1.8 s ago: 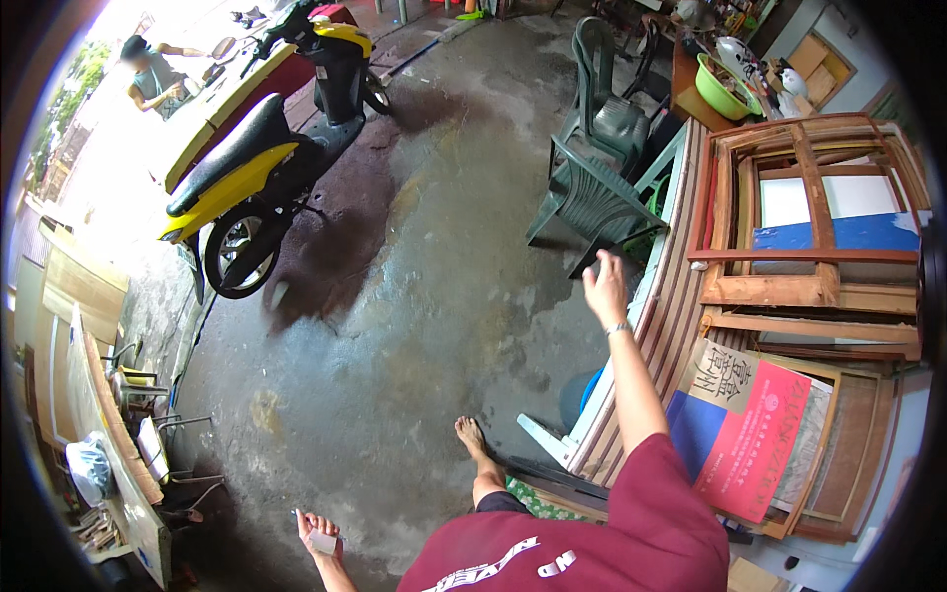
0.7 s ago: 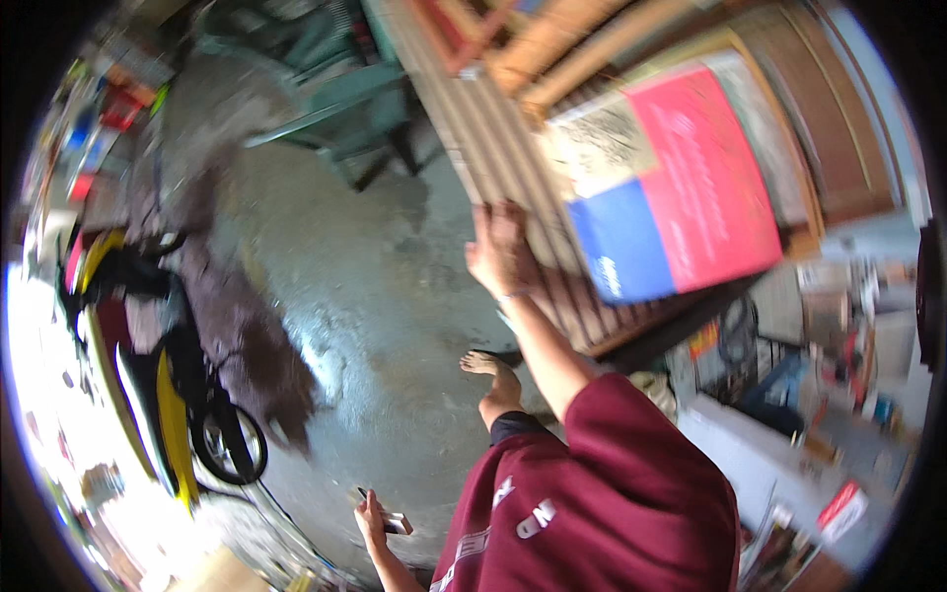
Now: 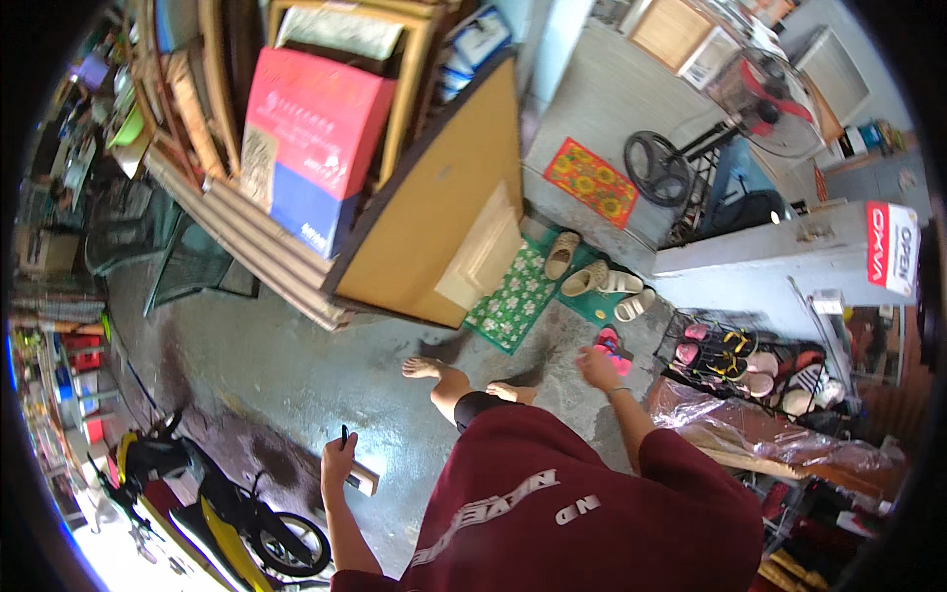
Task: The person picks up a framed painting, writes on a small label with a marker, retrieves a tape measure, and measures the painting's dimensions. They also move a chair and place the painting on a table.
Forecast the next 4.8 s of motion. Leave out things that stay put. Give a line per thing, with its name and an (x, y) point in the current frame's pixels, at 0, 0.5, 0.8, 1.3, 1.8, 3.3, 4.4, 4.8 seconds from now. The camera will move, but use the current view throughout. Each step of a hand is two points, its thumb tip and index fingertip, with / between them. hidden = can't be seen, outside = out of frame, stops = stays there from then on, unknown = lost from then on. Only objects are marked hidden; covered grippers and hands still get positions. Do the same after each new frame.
pen with black cap: (343, 435) (426, 463) (502, 398) (516, 271) (527, 238) (413, 547) (168, 437) (130, 404)
beige frame moulding piece: (361, 478) (439, 497) (515, 430) (534, 313) (537, 275) (441, 546) (200, 460) (138, 408)
left hand: (355, 436)/(352, 454) (436, 454)/(433, 470) (517, 398)/(512, 416) (531, 271)/(525, 295) (542, 239)/(531, 264) (414, 539)/(426, 543) (190, 455)/(196, 460) (130, 398)/(136, 405)
right hand: (576, 360)/(581, 353) (792, 258)/(805, 291) (807, 254)/(821, 287) (805, 265)/(819, 289) (804, 260)/(816, 284) (388, 383)/(389, 376) (86, 315)/(91, 314) (71, 234)/(76, 232)

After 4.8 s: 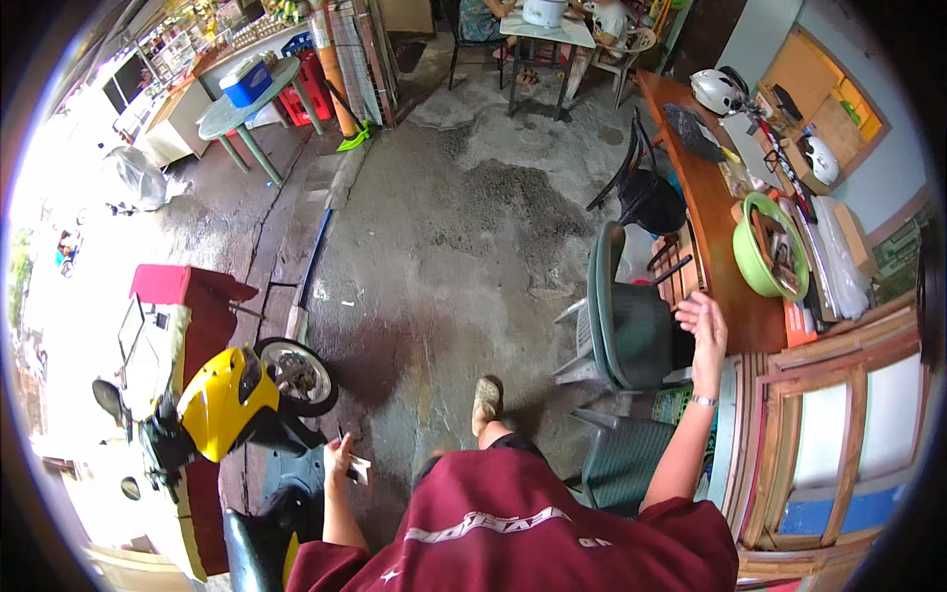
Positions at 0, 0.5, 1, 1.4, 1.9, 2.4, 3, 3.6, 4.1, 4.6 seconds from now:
black plastic chair: (645, 192) (645, 192) (641, 178) (637, 172) (593, 137) (474, 117) (368, 311) (383, 589) outside hidden
pen with black cap: (340, 434) (367, 335) (376, 205) (392, 217) (413, 233) (420, 341) (520, 459) outside outside outside
beige frame moulding piece: (357, 469) (380, 363) (382, 230) (412, 229) (437, 253) (457, 339) (529, 411) (617, 577) outside outside
left hand: (352, 433)/(352, 449) (379, 337)/(378, 351) (383, 209)/(376, 221) (411, 211)/(406, 224) (423, 231)/(426, 245) (424, 332)/(439, 338) (509, 454)/(521, 435) outside outside outside
right hand: (705, 301)/(692, 292) (678, 140)/(671, 144) (651, 127)/(648, 145) (645, 116)/(631, 129) (610, 81)/(610, 95) (465, 59)/(484, 75) (275, 287)/(309, 284) outside unknown

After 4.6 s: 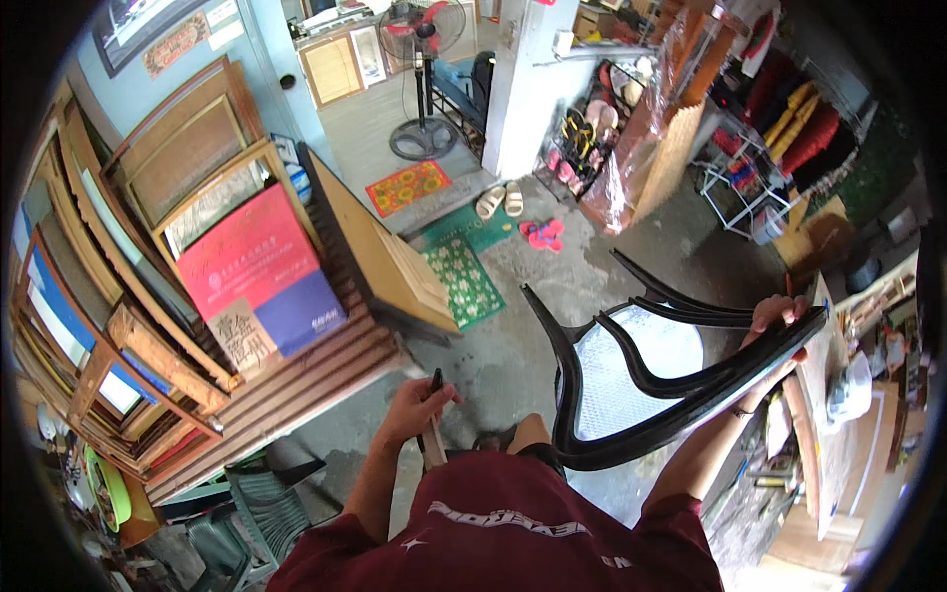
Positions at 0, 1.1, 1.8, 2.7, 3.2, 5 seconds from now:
black plastic chair: (644, 377) (408, 35) (346, 24) outside outside outside
pen with black cap: (436, 382) (362, 112) (337, 71) (286, 54) (313, 48) (467, 15)
beige frame moulding piece: (431, 444) (399, 115) (360, 68) (293, 60) (315, 53) (480, 14)
left hand: (449, 388)/(451, 401) (374, 104)/(369, 111) (343, 66)/(341, 73) (292, 52)/(292, 56) (318, 46)/(317, 50) (468, 14)/(472, 18)
right hand: (798, 365)/(787, 309) outside outside outside outside outside

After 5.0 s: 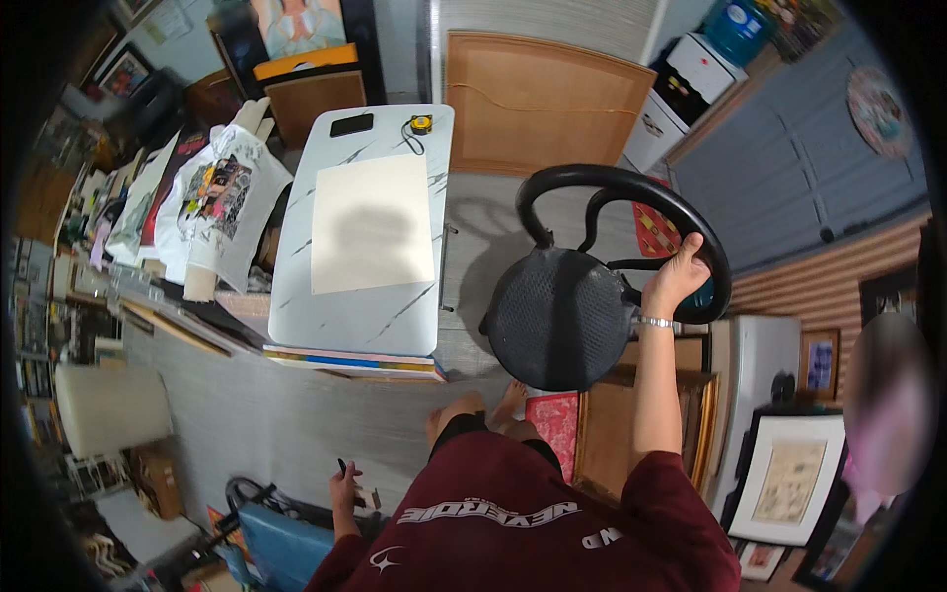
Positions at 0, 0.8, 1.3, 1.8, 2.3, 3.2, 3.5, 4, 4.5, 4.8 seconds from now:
black plastic chair: (577, 296) (585, 234) (452, 208) (452, 208) (452, 208) hidden hidden hidden hidden hidden
pen with black cap: (342, 468) (349, 437) (437, 220) (379, 172) (328, 186) (353, 249) (367, 247) (363, 244) (351, 221) (363, 217)
beige frame moulding piece: (365, 499) (399, 466) (490, 250) (456, 239) (385, 310) (383, 310) (383, 310) (383, 310) (394, 279) (393, 270)
cream paper sheet: (371, 223) (371, 223) (371, 223) (371, 223) (371, 223) (385, 233) (394, 223) stops
left hand: (349, 463)/(357, 475) (359, 433)/(377, 442) (436, 225)/(452, 233) (400, 227)/(409, 236) (377, 313)/(380, 322) (494, 260)/(485, 271) (486, 267)/(477, 278) (388, 321)/(372, 304) (411, 285)/(393, 297) (407, 275)/(388, 282)
right hand: (700, 239)/(684, 238) (693, 209)/(681, 229) (478, 226)/(475, 228) (372, 173)/(381, 182) (315, 206)/(324, 218) (353, 259)/(342, 263) (368, 256)/(358, 262) (363, 253)/(355, 256) (343, 231)/(328, 236) (353, 231)/(336, 236)

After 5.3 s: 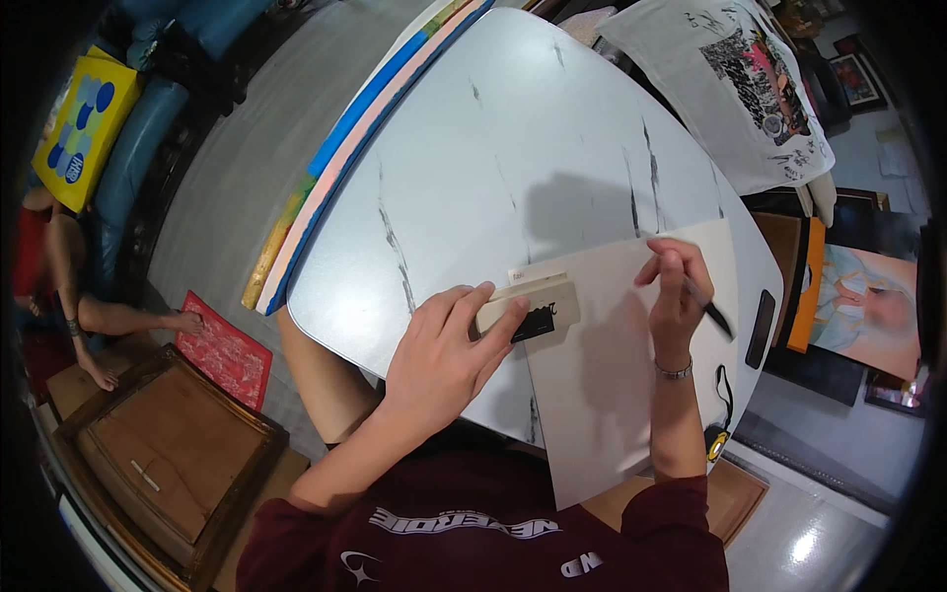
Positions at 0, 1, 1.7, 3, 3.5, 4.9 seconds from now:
pen with black cap: (701, 300) (594, 252) (585, 263) (654, 224) (671, 310) (641, 249)
beige frame moulding piece: (533, 311) (518, 313) (514, 316) (521, 304) (526, 185) (526, 185)
left hand: (498, 345)/(524, 300) (480, 349)/(525, 303) (479, 348)/(525, 299) (482, 341)/(511, 297) (535, 350)/(546, 299) (564, 390)/(569, 331)
right hand: (660, 257)/(649, 240) (531, 272)/(537, 267) (522, 284)/(535, 277) (577, 234)/(580, 228) (624, 278)/(616, 273) (583, 235)/(573, 249)

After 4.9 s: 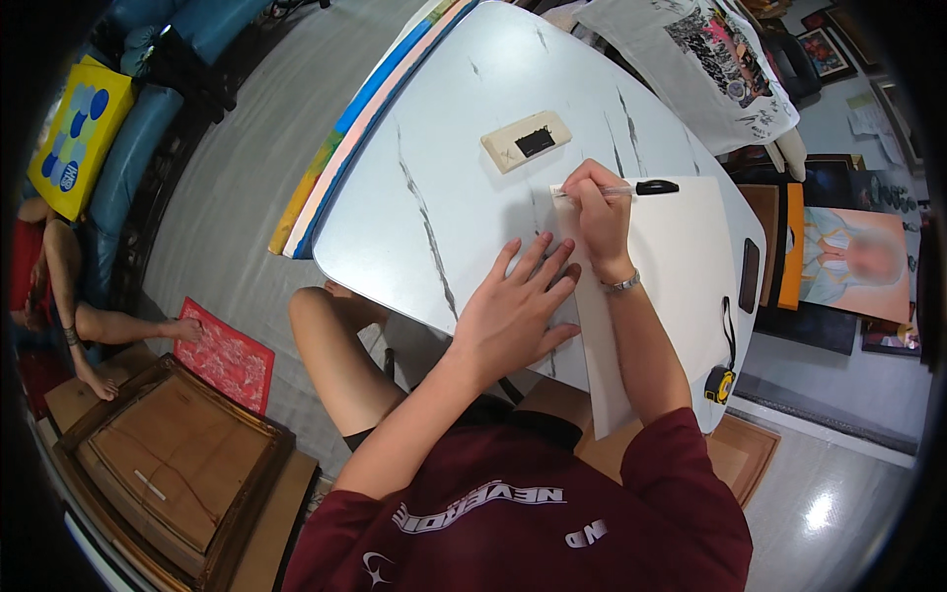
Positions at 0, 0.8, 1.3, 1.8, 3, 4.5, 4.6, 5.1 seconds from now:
pen with black cap: (629, 189) (624, 185) (626, 187) (627, 187) (653, 185) (647, 254) stops
yellow and black tape measure: (719, 383) (719, 383) (719, 383) (719, 383) (719, 383) (730, 421) (732, 427) (535, 451)
right hand: (577, 183)/(570, 196) (577, 182)/(567, 196) (579, 185)/(570, 197) (578, 184)/(569, 196) (601, 172)/(593, 186) (749, 417)/(742, 398) (752, 428)/(745, 406) (486, 475)/(528, 397)

